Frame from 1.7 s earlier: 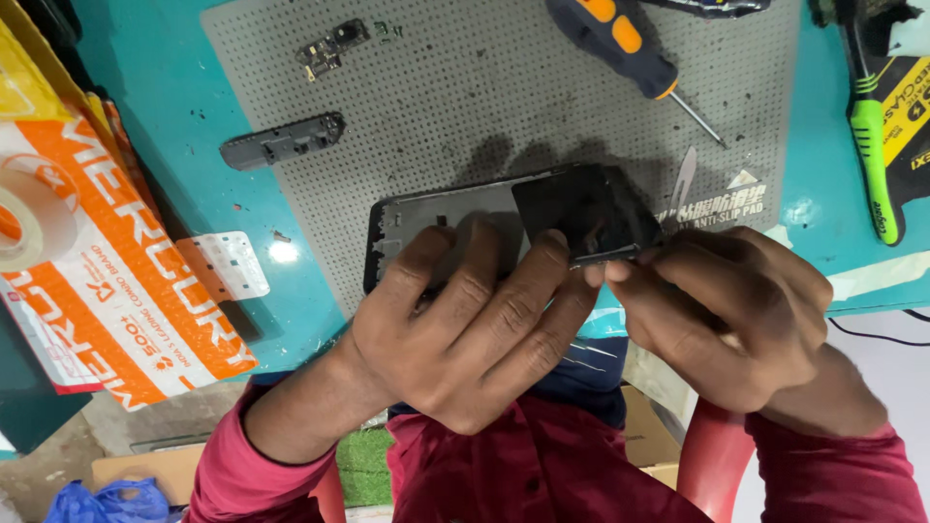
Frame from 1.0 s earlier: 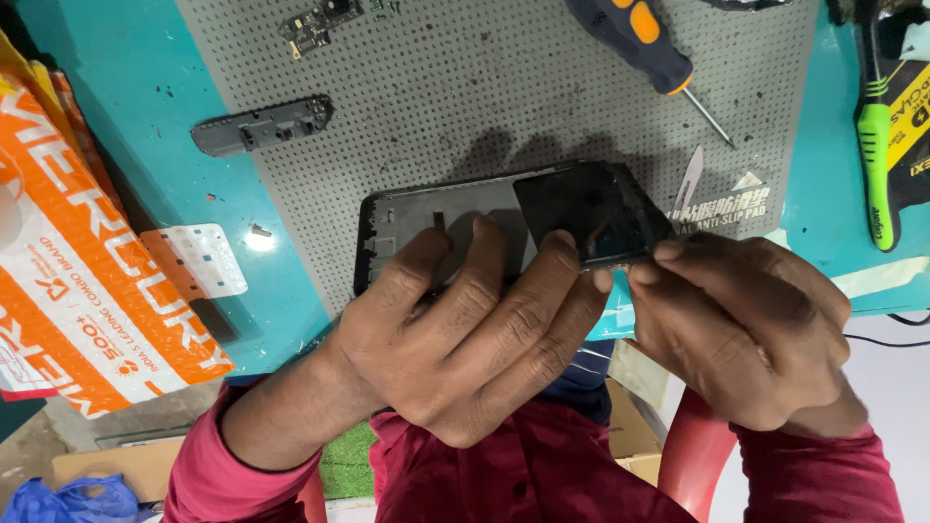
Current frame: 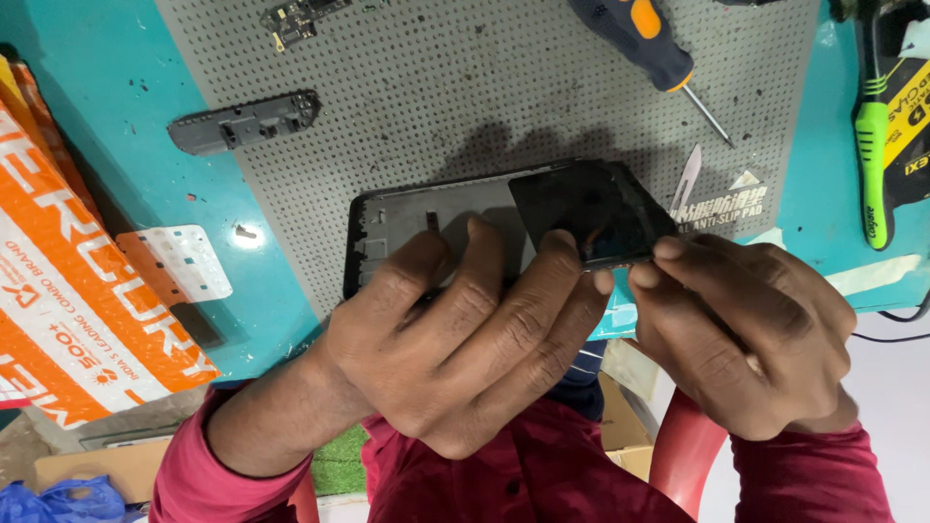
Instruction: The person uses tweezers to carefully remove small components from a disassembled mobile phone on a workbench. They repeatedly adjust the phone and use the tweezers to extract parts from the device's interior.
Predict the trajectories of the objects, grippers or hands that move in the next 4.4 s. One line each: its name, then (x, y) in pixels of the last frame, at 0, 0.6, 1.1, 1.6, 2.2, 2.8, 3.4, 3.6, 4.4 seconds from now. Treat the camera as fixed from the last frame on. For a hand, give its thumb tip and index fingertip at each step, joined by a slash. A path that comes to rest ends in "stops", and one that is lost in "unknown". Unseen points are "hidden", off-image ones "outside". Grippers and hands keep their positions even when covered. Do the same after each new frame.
left hand: (548, 305)/(594, 261) (555, 292)/(592, 260) (549, 306)/(581, 268) (555, 301)/(582, 266) (570, 308)/(580, 273) (551, 305)/(579, 270) stops

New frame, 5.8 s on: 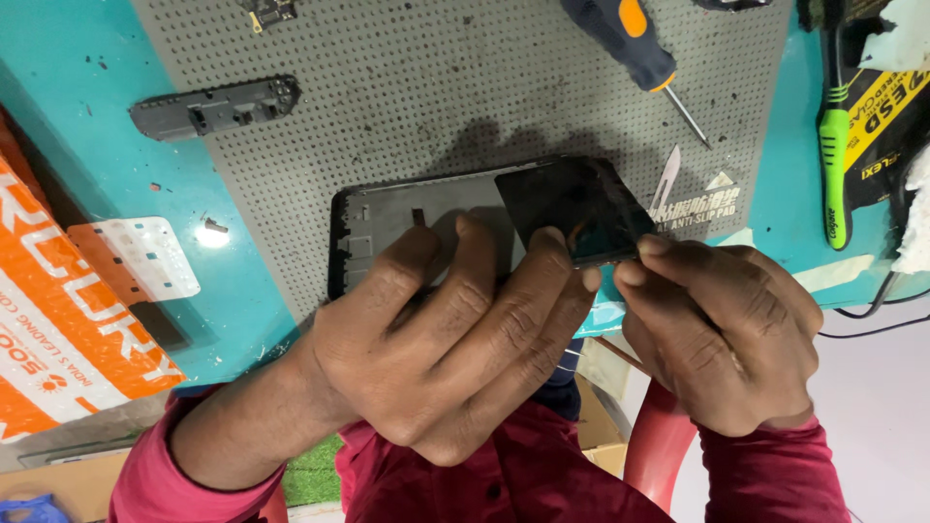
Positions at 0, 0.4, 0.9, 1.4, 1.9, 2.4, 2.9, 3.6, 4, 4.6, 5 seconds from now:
disassembled mobile phone: (488, 225) (488, 224) (491, 224) (487, 222) (490, 231) (570, 462) (515, 509) (499, 485) (497, 476) stops
left hand: (551, 290)/(579, 254) (557, 295)/(580, 262) (555, 299)/(582, 260) (551, 286)/(577, 255) (548, 312)/(580, 279) outside/(614, 450) (550, 509)/(559, 348) (532, 452)/(547, 316) (532, 438)/(564, 330) (524, 466)/(551, 336) (511, 488)/(540, 334)
right hand: (617, 277)/(628, 270) (618, 275)/(631, 273) (624, 274)/(632, 273) (622, 270)/(631, 267) (609, 246)/(637, 256) (664, 392)/(667, 412) outside (568, 491)/(577, 497) (561, 475)/(576, 495) (582, 501)/(584, 493) (560, 482)/(561, 508)

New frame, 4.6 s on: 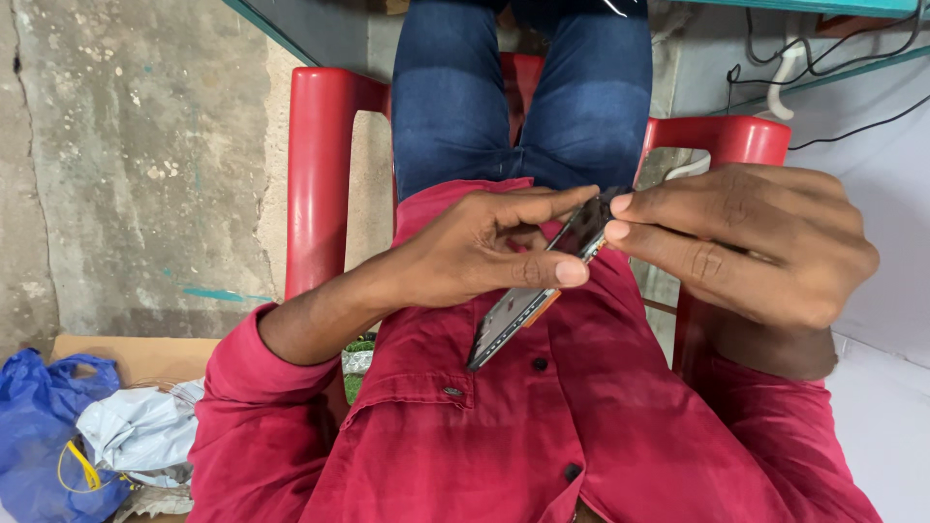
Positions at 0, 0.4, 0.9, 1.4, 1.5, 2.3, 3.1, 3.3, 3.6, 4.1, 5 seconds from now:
disassembled mobile phone: (541, 283) (539, 273) (526, 269) (539, 84) outside outside outside outside outside outside outside
left hand: (567, 273)/(595, 194) (554, 297)/(584, 185) (556, 285)/(574, 182) (630, 54)/(645, 19) outside outside outside outside outside outside outside
right hand: (621, 247)/(622, 217) (600, 229)/(600, 235) (599, 245)/(593, 234) (686, 7)/(690, 8) outside outside outside outside outside outside outside

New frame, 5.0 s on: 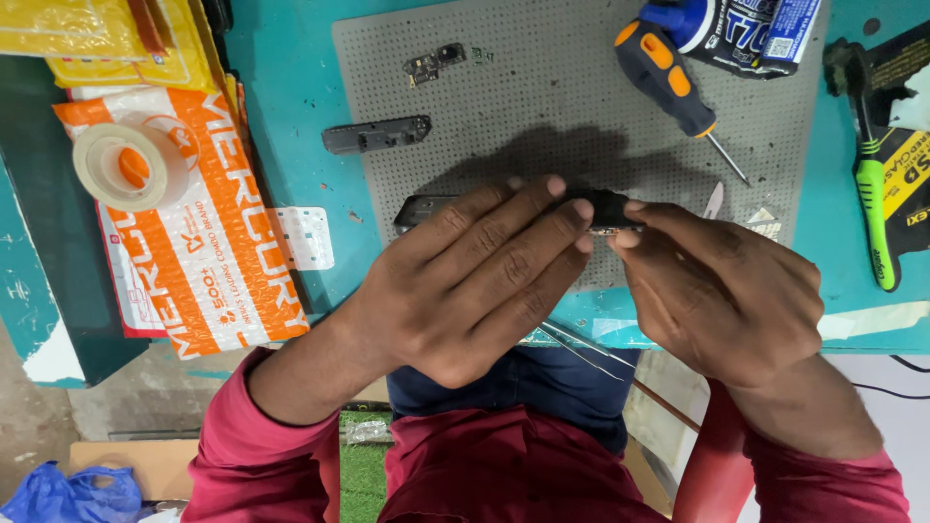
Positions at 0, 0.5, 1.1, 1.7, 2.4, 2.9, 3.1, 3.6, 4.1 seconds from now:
left hand: (567, 260)/(577, 232) (552, 249)/(561, 227) (544, 249)/(557, 228) (540, 247)/(560, 225) (550, 243)/(565, 225) (563, 235)/(570, 218) (556, 230)/(570, 220) (569, 231)/(570, 222) (580, 240)/(590, 219)

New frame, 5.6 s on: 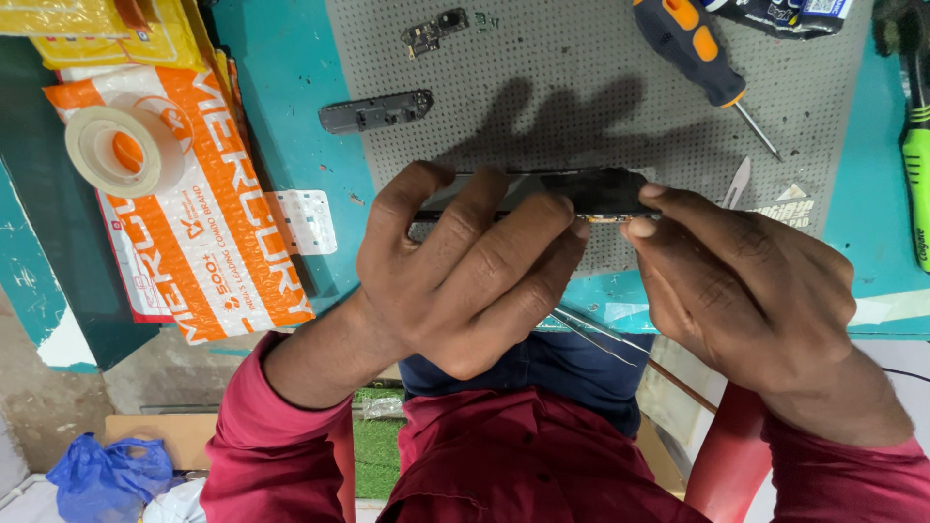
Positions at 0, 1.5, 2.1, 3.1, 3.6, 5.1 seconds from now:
disassembled mobile phone: (529, 195) (560, 207) (564, 202) (513, 232) (520, 234) (547, 269)
metal tweezers: (591, 330) (591, 330) (580, 325) (635, 296) (672, 293) (656, 335)
left hand: (558, 239)/(568, 221) (540, 238)/(572, 214) (546, 245)/(574, 213) (460, 204)/(526, 187) (515, 194)/(530, 177) (509, 245)/(569, 228)
right hand: (637, 223)/(639, 218) (595, 316)/(642, 279) (601, 350)/(633, 336) (653, 312)/(652, 277) (662, 288)/(680, 265) (631, 257)/(676, 222)

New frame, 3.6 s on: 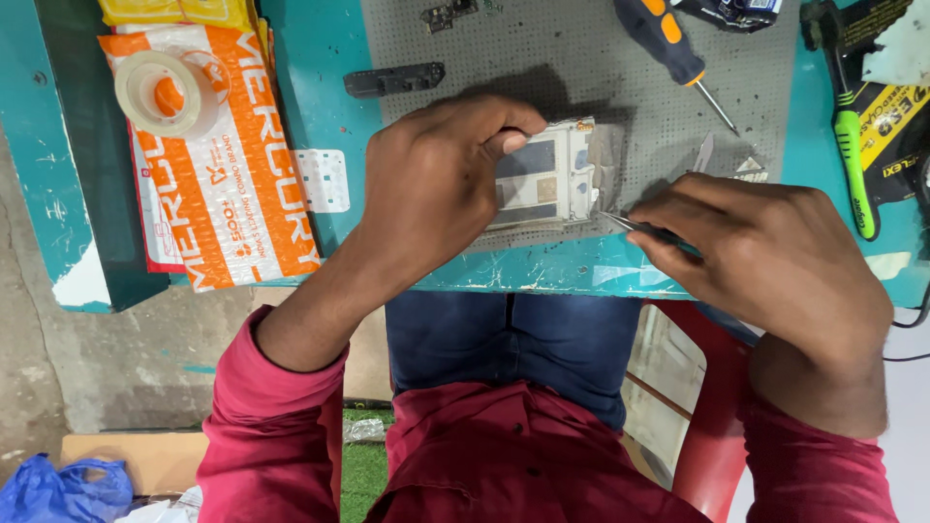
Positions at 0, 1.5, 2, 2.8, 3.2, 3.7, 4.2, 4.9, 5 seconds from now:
disassembled mobile phone: (516, 177) (539, 208) (537, 206) (543, 200) (543, 198) (534, 196) (532, 195) (518, 179) (512, 166)
tiny flex cable component: hidden hidden hidden (612, 164) (684, 161) (614, 130) (617, 129) (632, 122) (639, 119)
left hand: (511, 143)/(525, 123) (506, 189)/(559, 161) (502, 192)/(555, 154) (521, 196)/(577, 138) (522, 183)/(565, 147) (507, 175)/(545, 149) (512, 170)/(543, 146) (492, 170)/(530, 131) (483, 166)/(516, 121)
right hand: (639, 239)/(653, 220) (611, 201)/(647, 162) (617, 167)/(640, 159) (609, 183)/(627, 166) (687, 134)/(707, 122) (635, 144)/(643, 128) (637, 143)/(644, 130) (650, 138)/(658, 120) (647, 139)/(666, 120)

